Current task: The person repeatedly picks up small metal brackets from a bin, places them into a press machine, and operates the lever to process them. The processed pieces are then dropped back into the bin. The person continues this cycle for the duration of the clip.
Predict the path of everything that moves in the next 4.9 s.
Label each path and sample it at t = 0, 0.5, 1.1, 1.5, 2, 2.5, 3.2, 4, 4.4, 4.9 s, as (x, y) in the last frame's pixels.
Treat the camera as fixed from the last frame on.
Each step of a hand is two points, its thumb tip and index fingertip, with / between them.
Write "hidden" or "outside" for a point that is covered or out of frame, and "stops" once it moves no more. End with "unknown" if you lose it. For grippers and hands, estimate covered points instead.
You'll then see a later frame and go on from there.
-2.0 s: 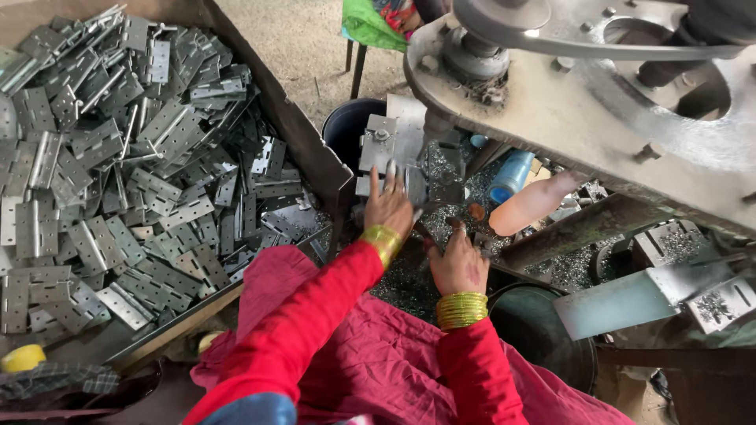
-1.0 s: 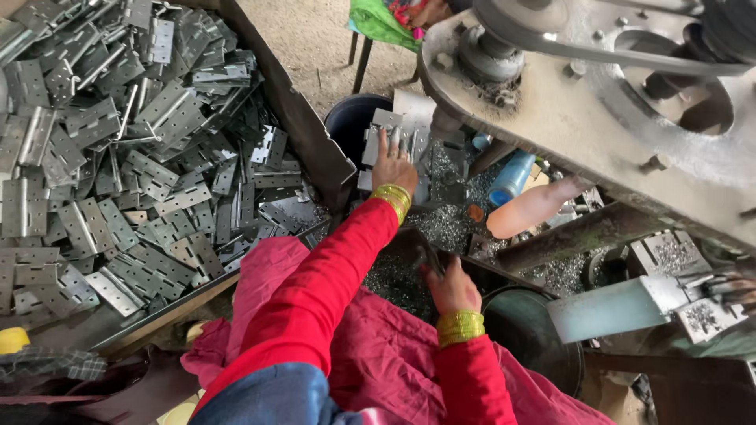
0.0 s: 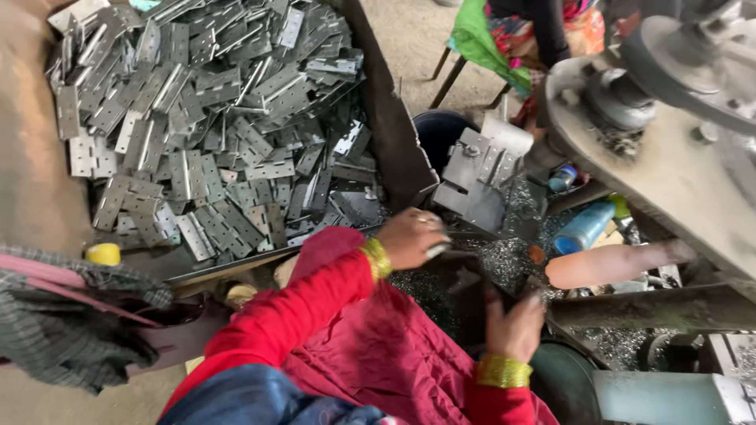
bent metal lever handle: (475, 263) (490, 243) (485, 251) (483, 255) (491, 272) (478, 271) (468, 284) (469, 285) (469, 285) (462, 287)
steel hinge bracket: (494, 165) (494, 165) (494, 165) (494, 165) (494, 165) (497, 162) (504, 152) (508, 142) (509, 141) (507, 133)
steel hinge bracket: hidden hidden hidden (359, 177) (481, 210) (479, 195) (486, 186) (488, 173) (490, 172) (491, 161)
left hand: (435, 240)/(438, 233) (363, 168)/(359, 150) (344, 189)/(347, 180) (355, 181)/(348, 174) (485, 236)/(491, 218) (475, 218)/(466, 222) (483, 212)/(479, 200) (480, 199)/(472, 193) (474, 204)/(465, 202) (481, 188)/(480, 177)
right hand: (490, 297)/(528, 295) (524, 244)/(571, 224) (510, 261)/(541, 253) (506, 272)/(541, 262) (504, 275)/(532, 269) (478, 297)/(506, 294) (458, 316)/(470, 321) (466, 311)/(481, 312) (460, 313)/(472, 321) (464, 314)/(472, 319)

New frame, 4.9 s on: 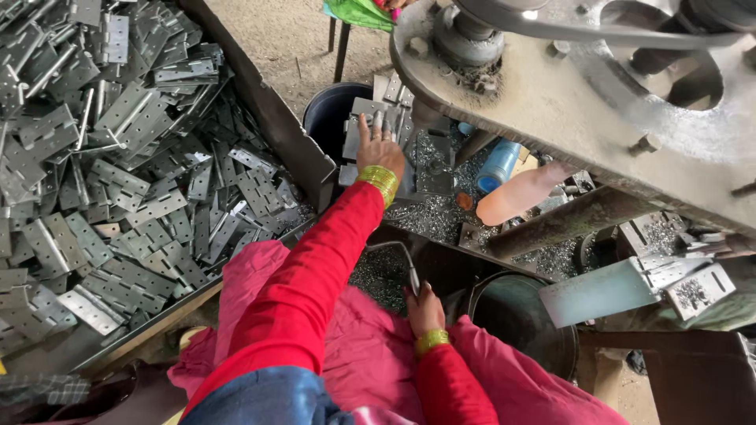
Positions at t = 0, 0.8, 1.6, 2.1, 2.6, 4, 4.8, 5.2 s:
bent metal lever handle: (406, 253) (424, 228) (408, 251) (411, 247) (410, 246) (410, 221) (410, 218) (417, 234)
steel hinge bracket: (392, 123) (414, 146) (389, 158) (388, 149) (386, 148) (395, 130) stops
steel hinge bracket: hidden hidden hidden hidden hidden hidden (273, 191) (394, 172)
left hand: (391, 153)/(388, 142) (423, 167)/(419, 160) (402, 181)/(384, 165) (401, 171)/(390, 151) (389, 180)/(386, 171) (295, 207)/(299, 193) (279, 204)/(283, 201) (406, 201)/(402, 186)
right hand: (415, 277)/(424, 278) (437, 213)/(457, 200) (406, 283)/(421, 280) (408, 278)/(421, 279) (410, 280)/(422, 283) (435, 237)/(457, 223) (423, 225)/(441, 225) (426, 246)/(440, 241)

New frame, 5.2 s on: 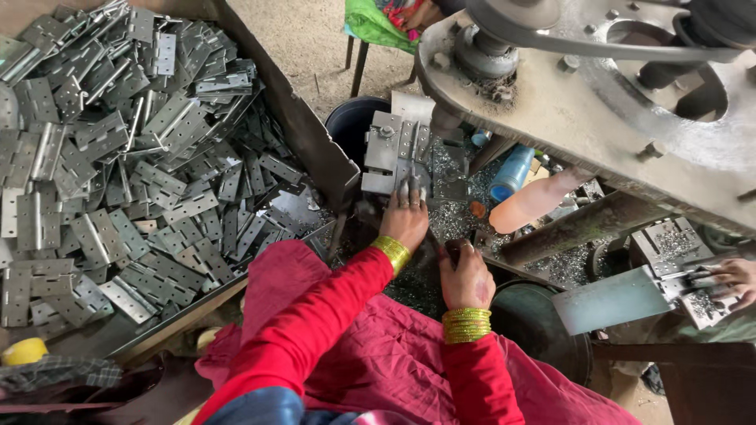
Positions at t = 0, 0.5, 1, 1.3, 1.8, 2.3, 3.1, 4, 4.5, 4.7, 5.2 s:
bent metal lever handle: (432, 240) (422, 260) (422, 257) (428, 252) (422, 257) (419, 256) (438, 236) (422, 255) (422, 257) (426, 256) (428, 254)
steel hinge bracket: (413, 139) (415, 133) (415, 123) (415, 115) (415, 107) (415, 103) hidden hidden hidden hidden hidden
steel hinge bracket: (411, 181) (411, 168) (411, 159) (410, 148) (411, 136) (411, 134) (440, 153) (410, 168) (408, 159) (405, 156) (406, 144)
left hand: (422, 208)/(419, 194) (414, 195)/(404, 199) (416, 183)/(405, 170) (412, 168)/(405, 154) (411, 161)/(408, 145) (412, 160)/(409, 148) (436, 174)/(438, 165) (418, 190)/(401, 192) (408, 182)/(404, 173) (404, 184)/(403, 181) (404, 173)/(404, 164)
right hand: (442, 251)/(455, 246) (421, 289)/(434, 285) (421, 288)/(434, 288) (431, 281)/(442, 280) (427, 287)/(441, 286) (423, 286)/(437, 284) (453, 222)/(467, 215) (424, 282)/(439, 275) (423, 285)/(439, 282) (428, 287)/(439, 285) (432, 283)/(443, 282)

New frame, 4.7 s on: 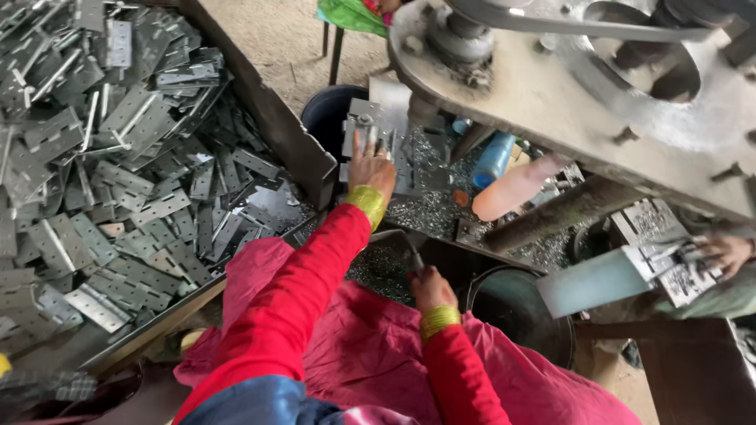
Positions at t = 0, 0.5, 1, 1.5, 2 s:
bent metal lever handle: (410, 246) (412, 243) (411, 241) (410, 243) (405, 203)
steel hinge bracket: (383, 144) (383, 132) stops
left hand: (384, 174)/(383, 170) (384, 163)/(383, 153) (389, 152)/(385, 137) (391, 152)/(389, 137) (282, 212)/(283, 203)
right hand: (414, 277)/(424, 274) (417, 272)/(428, 270) (416, 269)/(429, 267) (410, 280)/(424, 277) (436, 189)/(445, 185)

